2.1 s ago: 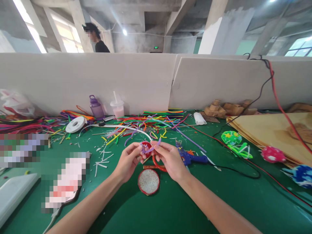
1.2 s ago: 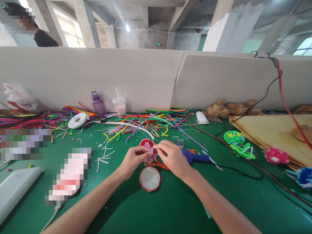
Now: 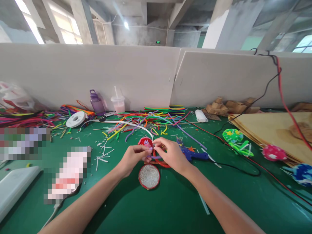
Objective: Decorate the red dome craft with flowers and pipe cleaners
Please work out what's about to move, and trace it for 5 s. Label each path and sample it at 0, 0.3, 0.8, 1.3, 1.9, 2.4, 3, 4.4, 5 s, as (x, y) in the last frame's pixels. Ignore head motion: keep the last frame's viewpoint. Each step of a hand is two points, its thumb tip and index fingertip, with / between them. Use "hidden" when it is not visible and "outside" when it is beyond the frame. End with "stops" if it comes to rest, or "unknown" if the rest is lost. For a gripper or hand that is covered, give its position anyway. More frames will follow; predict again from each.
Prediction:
left hand: (153, 151)/(153, 153) (149, 147)/(150, 148) (152, 148)/(151, 150) (154, 153)/(153, 155) (155, 156)/(154, 161) (151, 152)/(151, 153) (152, 153)/(153, 154) (150, 149)/(150, 146) (152, 152)/(152, 149)
right hand: (156, 147)/(151, 146) (159, 139)/(158, 137) (158, 143)/(156, 144) (159, 148)/(155, 152) (157, 155)/(156, 159) (156, 146)/(154, 146) (155, 149)/(153, 151) (154, 148)/(152, 146) (157, 149)/(152, 150)

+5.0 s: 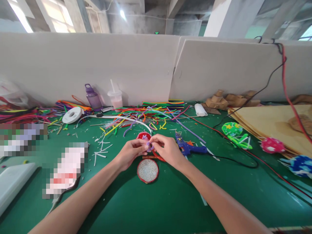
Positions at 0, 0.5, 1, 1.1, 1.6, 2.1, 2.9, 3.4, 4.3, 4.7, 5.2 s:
purple pipe cleaner: (150, 146) (149, 146) (150, 144) (150, 144) (151, 147) (147, 140) (149, 143) (148, 144) stops
left hand: (149, 147)/(149, 144) (151, 146)/(151, 141) (152, 150)/(151, 144) (151, 149)/(151, 145) (150, 149)/(153, 147) (146, 140)/(143, 134) (150, 147)/(149, 143) (151, 147)/(149, 149) (151, 151)/(149, 149) (150, 148)/(149, 145) (151, 148)/(148, 145)
right hand: (154, 144)/(149, 145) (154, 143)/(150, 143) (155, 142)/(152, 141) (155, 143)/(152, 142) (155, 143)/(151, 144) (149, 143)/(150, 146) (152, 147)/(153, 149) (154, 148)/(156, 151) (152, 148)/(157, 154) (153, 142)/(159, 149) (151, 143)/(150, 143)

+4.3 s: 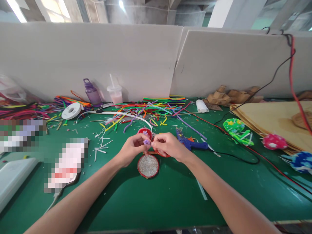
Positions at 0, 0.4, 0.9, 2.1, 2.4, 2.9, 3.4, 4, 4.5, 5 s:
right hand: (152, 144)/(158, 149) (154, 138)/(159, 145) (151, 139)/(150, 139) (154, 141)/(154, 144) (152, 141)/(153, 144) (151, 142)/(155, 148) (151, 140)/(156, 147) (153, 143)/(157, 149) (154, 141)/(158, 147) (153, 142)/(155, 145)

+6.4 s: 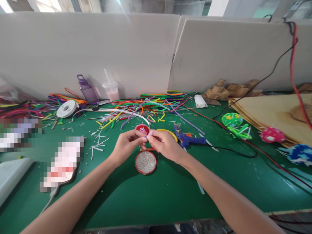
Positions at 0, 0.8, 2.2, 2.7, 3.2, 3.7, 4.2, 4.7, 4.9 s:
purple pipe cleaner: (148, 136) (150, 138) (146, 135) (143, 136) (140, 132) (138, 133) (130, 126) (123, 123) (123, 126)
orange and yellow handled scissors: (157, 136) (157, 136) (157, 136) (157, 136) (157, 135) (160, 124) (156, 130) (152, 134) (151, 133)
left hand: (147, 139)/(146, 139) (145, 143)/(149, 141) (148, 143)/(146, 147) (143, 139)/(145, 143) (143, 135)/(145, 137) (143, 136)/(146, 139) (134, 129)/(137, 130) (128, 125)/(130, 125) (130, 126)/(131, 128)
right hand: (149, 137)/(153, 145) (150, 140)/(155, 146) (149, 140)/(157, 146) (151, 137)/(152, 145) (154, 139)/(157, 136) (161, 130)/(160, 123) (150, 139)/(150, 121) (149, 148)/(147, 123) (148, 146)/(148, 122)

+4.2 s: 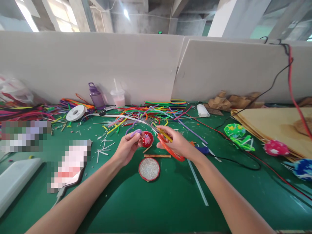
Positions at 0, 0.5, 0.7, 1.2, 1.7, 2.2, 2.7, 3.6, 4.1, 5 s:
purple pipe cleaner: (137, 132) (131, 129) (132, 132) (136, 135) (136, 134) (146, 138) (150, 147) (152, 147) stops
orange and yellow handled scissors: (161, 137) (158, 140) (157, 139) (157, 141) (158, 142) (161, 138) (158, 143) stops
left hand: (141, 134)/(143, 136) (136, 131)/(137, 131) (138, 132)/(139, 134) (142, 135)/(141, 141) (143, 135)/(143, 139) (147, 139)/(147, 143) (151, 149)/(152, 148) (151, 148)/(151, 149) (152, 146)/(151, 150) (152, 147)/(153, 147)
right hand: (156, 145)/(156, 128) (154, 153)/(153, 129) (154, 152)/(154, 129) (153, 151)/(152, 129) (152, 153)/(152, 133) (162, 143)/(163, 129) (155, 144)/(153, 147) (154, 145)/(153, 150) (153, 143)/(155, 150) (156, 143)/(152, 145)

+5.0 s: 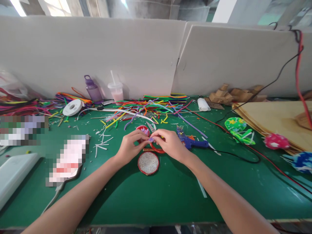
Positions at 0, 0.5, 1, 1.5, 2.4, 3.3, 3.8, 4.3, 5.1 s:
purple pipe cleaner: (151, 139) (152, 139) (151, 139) (151, 138) (148, 149) (149, 141) (149, 142) (150, 140) (150, 139)
left hand: (150, 141)/(151, 141) (150, 140)/(152, 140) (149, 138)/(151, 143) (151, 138)/(152, 142) (148, 149)/(148, 154) (151, 142)/(151, 146) (151, 145)/(150, 147) (150, 139)/(149, 145) (151, 141)/(150, 142)
right hand: (154, 137)/(150, 140) (154, 136)/(151, 139) (154, 136)/(151, 140) (156, 136)/(150, 139) (151, 147)/(149, 150) (154, 141)/(152, 145) (152, 143)/(149, 144) (153, 141)/(151, 141) (153, 143)/(151, 140)

